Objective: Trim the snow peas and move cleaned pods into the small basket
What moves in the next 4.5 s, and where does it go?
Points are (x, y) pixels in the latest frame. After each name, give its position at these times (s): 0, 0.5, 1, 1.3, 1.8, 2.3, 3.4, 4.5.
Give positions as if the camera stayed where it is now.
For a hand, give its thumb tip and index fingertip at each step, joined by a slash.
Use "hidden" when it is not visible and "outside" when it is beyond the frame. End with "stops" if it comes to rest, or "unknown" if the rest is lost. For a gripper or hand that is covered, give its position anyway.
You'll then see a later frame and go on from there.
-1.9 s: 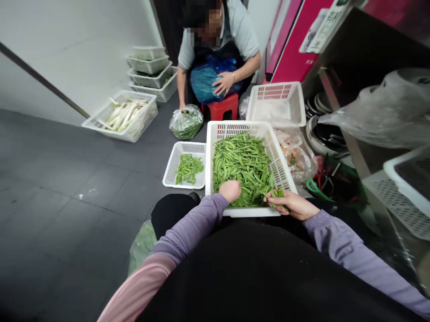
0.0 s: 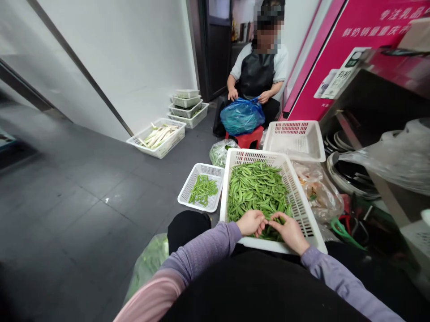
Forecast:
handful of green snow peas: (277, 223) (296, 222) (283, 221) (294, 210) (312, 197) (304, 199) (280, 206) hidden
left hand: (263, 217)/(267, 223) (266, 232)/(265, 226) unknown
right hand: (268, 220)/(271, 221) (282, 215)/(287, 211) (278, 228)/(279, 224) (279, 204)/(284, 209) (308, 185)/(311, 188) (294, 195)/(293, 192) (273, 208)/(274, 208) unknown

